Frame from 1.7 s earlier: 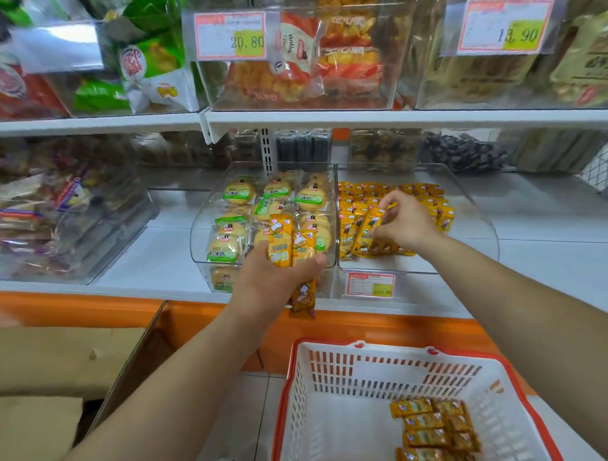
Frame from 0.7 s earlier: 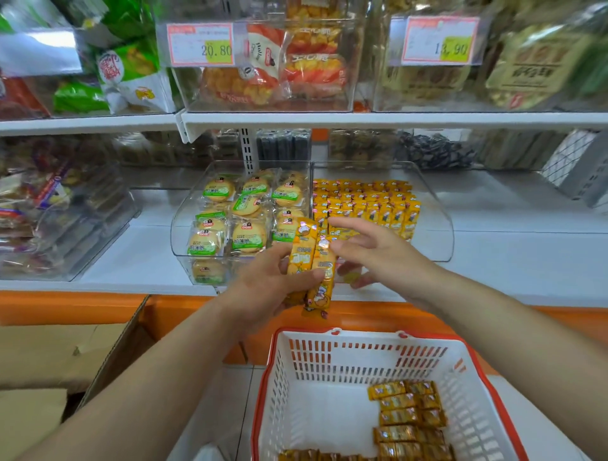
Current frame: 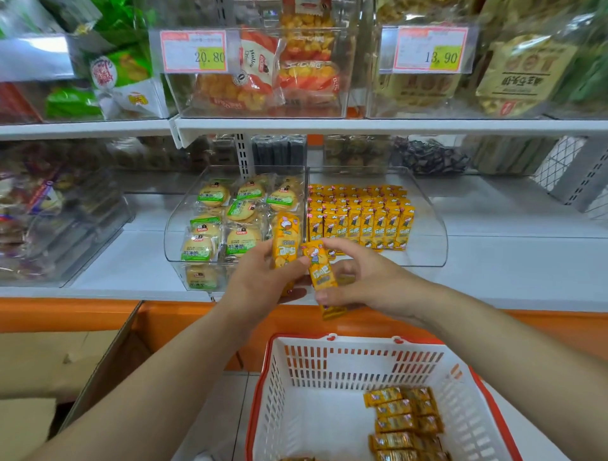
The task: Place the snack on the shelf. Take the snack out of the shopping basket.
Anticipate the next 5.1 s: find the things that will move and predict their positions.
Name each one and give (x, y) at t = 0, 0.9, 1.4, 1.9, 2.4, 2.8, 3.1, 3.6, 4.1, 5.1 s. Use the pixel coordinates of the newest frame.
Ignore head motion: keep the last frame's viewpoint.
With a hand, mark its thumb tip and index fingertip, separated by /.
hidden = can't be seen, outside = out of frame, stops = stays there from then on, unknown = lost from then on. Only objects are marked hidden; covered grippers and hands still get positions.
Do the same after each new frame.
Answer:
yellow snack packet: (323, 278) (344, 236) stops
yellow snack packet: (286, 242) (279, 244) (299, 249) (329, 266) (358, 241) (359, 234) stops
left hand: (307, 258)/(306, 251) (291, 258)/(280, 245) (304, 264)/(301, 248) (330, 262)/(323, 253) (361, 243)/(351, 223) (334, 266)/(304, 252) (333, 266)/(305, 250) (354, 324)/(348, 311) (373, 414)/(361, 399) (390, 424)/(376, 390)
right hand: (315, 297)/(316, 243) (341, 240)/(345, 219) (349, 221)/(347, 206) (348, 275)/(349, 279) (363, 225)/(361, 206) (359, 224)/(361, 212) (357, 236)/(358, 211) (408, 313)/(407, 306) (406, 412)/(406, 400) (392, 425)/(400, 402)

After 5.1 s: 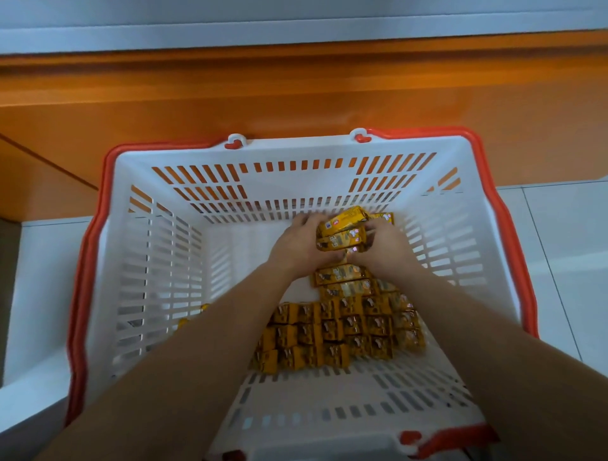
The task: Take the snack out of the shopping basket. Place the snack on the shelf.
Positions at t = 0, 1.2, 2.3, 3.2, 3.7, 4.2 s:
yellow snack packet: hidden hidden (331, 266) hidden outside outside
yellow snack packet: (342, 221) (299, 242) (282, 233) hidden hidden hidden
left hand: (342, 253)/(327, 217) (287, 246)/(297, 236) (290, 264)/(273, 223) unknown
right hand: (344, 255)/(358, 228) (333, 242)/(327, 231) (337, 267)/(333, 249) unknown

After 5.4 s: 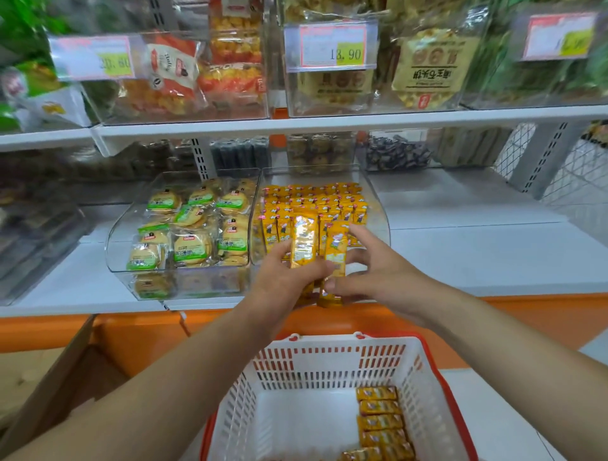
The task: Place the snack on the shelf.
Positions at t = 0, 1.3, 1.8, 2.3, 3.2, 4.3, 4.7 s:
yellow snack packet: (334, 260) (332, 230) stops
yellow snack packet: hidden hidden (322, 255) (321, 274) (358, 223) hidden hidden
yellow snack packet: (304, 244) (268, 252) (301, 270) (287, 251) (280, 258) (322, 258) (374, 238)
left hand: (333, 264)/(316, 249) (289, 272)/(274, 247) (328, 291)/(311, 267) (313, 252)/(306, 252) (293, 248)/(290, 240) (328, 249)/(318, 218) (354, 215)/(353, 215)
right hand: (324, 288)/(334, 229) (333, 221)/(330, 197) (310, 264)/(308, 247) (314, 263)/(316, 256) (353, 220)/(352, 198) (332, 262)/(311, 220) (381, 237)/(383, 208)

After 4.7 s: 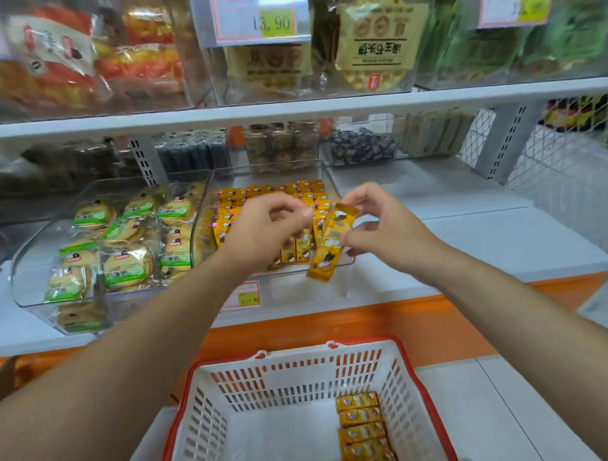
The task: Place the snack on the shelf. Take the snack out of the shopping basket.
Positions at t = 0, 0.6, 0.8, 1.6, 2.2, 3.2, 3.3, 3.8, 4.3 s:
yellow snack packet: (333, 242) (309, 226) (306, 228) (312, 206) (311, 204) (311, 222) (310, 224) (309, 236) (304, 245)
left hand: (310, 217)/(308, 218) (301, 233)/(293, 212) (299, 231)/(290, 215) (300, 229)/(289, 213) (307, 195)/(304, 180) (300, 229)/(293, 211) (299, 228)/(293, 211) (300, 230)/(290, 211) (289, 365)/(287, 360)
right hand: (340, 241)/(340, 208) (318, 225)/(306, 205) (312, 223)/(299, 206) (322, 209)/(310, 194) (311, 195)/(319, 183) (309, 216)/(302, 198) (305, 218)/(301, 199) (301, 225)/(309, 211) (330, 353)/(333, 345)

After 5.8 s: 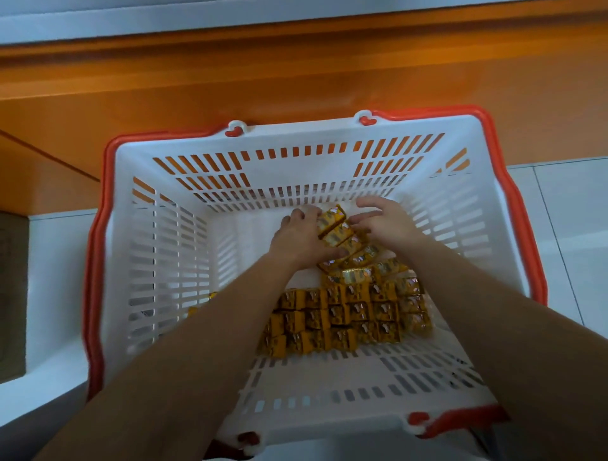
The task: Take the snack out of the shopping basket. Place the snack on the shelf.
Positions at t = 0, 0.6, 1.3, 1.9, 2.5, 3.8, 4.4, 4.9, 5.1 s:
yellow snack packet: hidden hidden (349, 225) (263, 267) hidden hidden hidden hidden hidden
yellow snack packet: hidden (341, 247) (323, 233) (78, 151) hidden hidden hidden outside outside
yellow snack packet: hidden (322, 242) (307, 227) outside hidden hidden hidden hidden hidden
yellow snack packet: (330, 221) (313, 228) (296, 208) hidden hidden hidden hidden hidden hidden
left hand: (345, 251)/(317, 212) (333, 258)/(306, 230) (326, 239)/(305, 214) (1, 219)/outside unknown
right hand: (364, 224)/(356, 203) (351, 249)/(350, 228) (338, 227)/(344, 214) unknown

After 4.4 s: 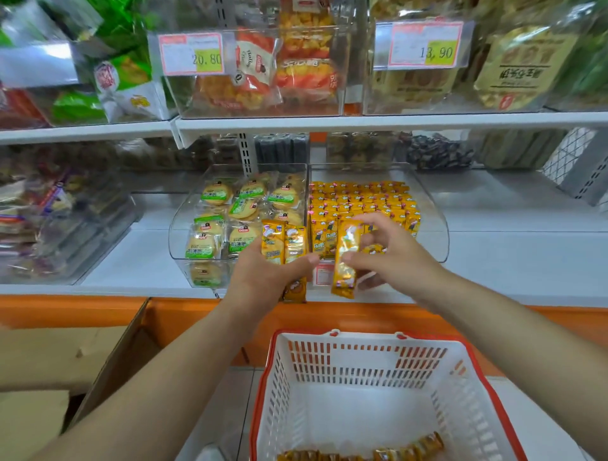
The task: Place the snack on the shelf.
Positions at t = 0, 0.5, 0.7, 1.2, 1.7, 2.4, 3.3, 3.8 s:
yellow snack packet: (347, 257) (334, 238) (331, 243) stops
yellow snack packet: (295, 259) (280, 262) (279, 261) (305, 270) (355, 249) (370, 223) (345, 241) (353, 239)
yellow snack packet: (273, 245) (261, 248) (260, 247) (283, 255) (300, 260) (303, 256) (293, 253) (311, 258)
left hand: (319, 254)/(289, 245) (298, 267)/(284, 250) (298, 263)/(282, 249) (321, 270)/(311, 259) (325, 263)/(324, 254) (319, 269)/(313, 258) (308, 262)/(301, 250) (325, 272)/(316, 254)
right hand: (339, 256)/(349, 218) (334, 237)/(335, 220) (327, 242)/(330, 226) (333, 235)/(325, 223) (370, 258)/(377, 243) (366, 230)/(377, 201) (344, 246)/(344, 224) (352, 220)/(352, 204)

